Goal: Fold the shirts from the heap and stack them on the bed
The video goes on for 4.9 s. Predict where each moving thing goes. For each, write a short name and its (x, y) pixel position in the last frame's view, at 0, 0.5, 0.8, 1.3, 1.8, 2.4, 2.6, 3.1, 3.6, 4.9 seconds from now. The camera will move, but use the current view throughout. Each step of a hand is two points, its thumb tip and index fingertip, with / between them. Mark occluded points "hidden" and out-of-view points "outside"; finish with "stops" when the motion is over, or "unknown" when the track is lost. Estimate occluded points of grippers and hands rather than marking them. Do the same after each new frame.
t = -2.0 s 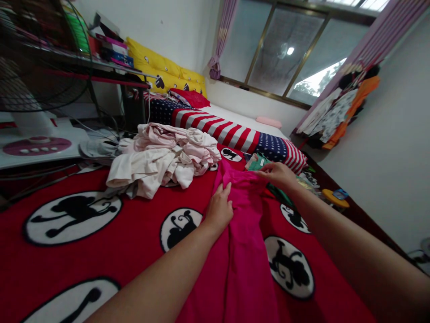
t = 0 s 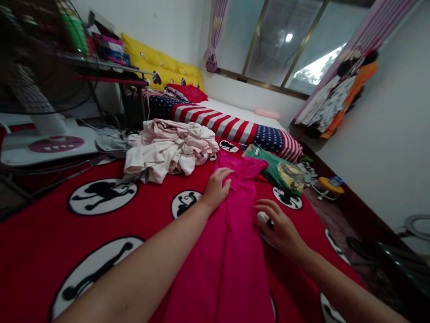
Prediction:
magenta shirt: (230, 238) (230, 285) (234, 280) (236, 269) (237, 259) (235, 251) (238, 258) (240, 250) (238, 246) (235, 250)
left hand: (230, 180)/(236, 172) (168, 267)/(196, 266) outside unknown
right hand: (260, 218)/(253, 210) outside/(252, 317) outside unknown

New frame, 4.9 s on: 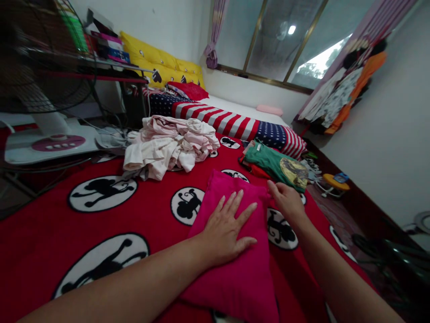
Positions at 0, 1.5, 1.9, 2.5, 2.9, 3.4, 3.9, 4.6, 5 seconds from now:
magenta shirt: (235, 247) hidden (286, 125) (278, 159) (280, 162) stops
left hand: (257, 241)/(257, 204) (202, 173)/(202, 166) (203, 173)/(203, 167) (207, 178)/(206, 170) (207, 185)/(210, 175) (207, 187)/(213, 184) (208, 188)/(214, 187) (209, 162)/(216, 163) (202, 135)/(200, 127)

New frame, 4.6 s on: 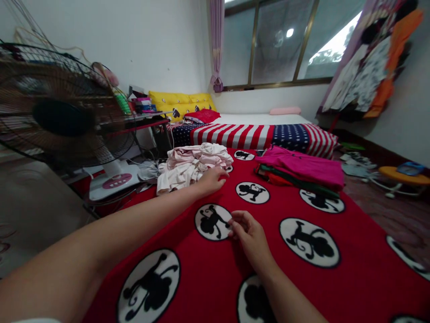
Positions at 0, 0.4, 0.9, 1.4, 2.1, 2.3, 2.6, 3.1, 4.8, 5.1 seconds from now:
white T-shirt with pink print: (202, 161) (205, 164) (204, 162) (225, 235) (233, 241) (237, 228) (239, 230) (240, 234) (232, 234) (232, 232)
left hand: (223, 179)/(230, 178) (214, 155)/(212, 148) (225, 163)/(223, 164) outside (188, 211)/(189, 204) (156, 198)/(157, 193) (172, 208)/(178, 201) outside (185, 211)/(180, 194) (203, 295)/(214, 250)
right hand: (231, 220)/(231, 216) (232, 223)/(229, 220) (234, 216)/(235, 213) (247, 213)/(248, 203) (274, 204)/(270, 202) (330, 201)/(333, 207) (312, 205)/(333, 197) (232, 232)/(232, 202) (288, 206)/(295, 191) (237, 262)/(234, 236)

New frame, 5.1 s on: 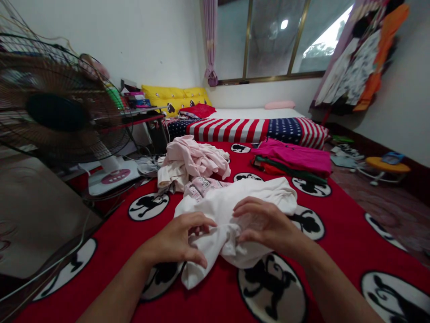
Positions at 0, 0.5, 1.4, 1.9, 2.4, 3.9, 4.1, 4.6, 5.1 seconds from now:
white T-shirt with pink print: (232, 215) (251, 209) (259, 212) (262, 215) (260, 227) (230, 204) (229, 221) (233, 221) (233, 234)
left hand: (208, 266)/(216, 230) (192, 203)/(195, 199) (205, 214)/(208, 207) (212, 210)/(214, 205) (201, 174)/(206, 176) (129, 168)/(130, 170) (151, 191)/(152, 185) (197, 205)/(196, 202) (173, 239)/(169, 243)
right hand: (237, 237)/(234, 216) (293, 182)/(291, 181) (287, 249)/(270, 217) (277, 208)/(277, 209) (311, 182)/(312, 181) unknown

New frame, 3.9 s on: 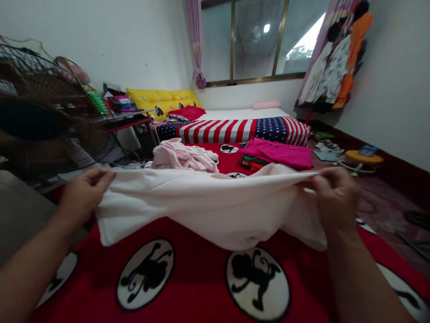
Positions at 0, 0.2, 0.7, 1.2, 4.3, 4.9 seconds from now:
white T-shirt with pink print: (218, 205) (216, 221) (222, 221) (219, 234) (237, 286) (245, 286)
left hand: (111, 176)/(111, 178) (137, 198)/(137, 192) (186, 208)/(185, 206) (159, 245)/(156, 250) (70, 132)/(80, 137) (34, 250)/(62, 238)

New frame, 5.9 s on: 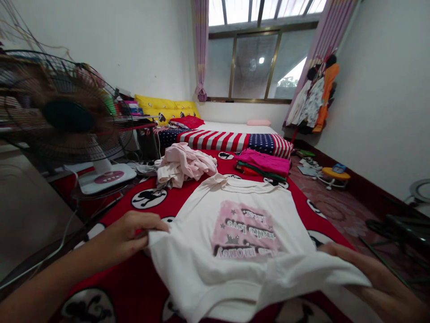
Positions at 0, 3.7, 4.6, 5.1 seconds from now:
white T-shirt with pink print: (241, 242) (216, 221) (227, 232) (230, 229)
left hand: (153, 238)/(169, 241) (162, 194)/(162, 190) (156, 245)/(167, 231) (178, 201)/(176, 201)

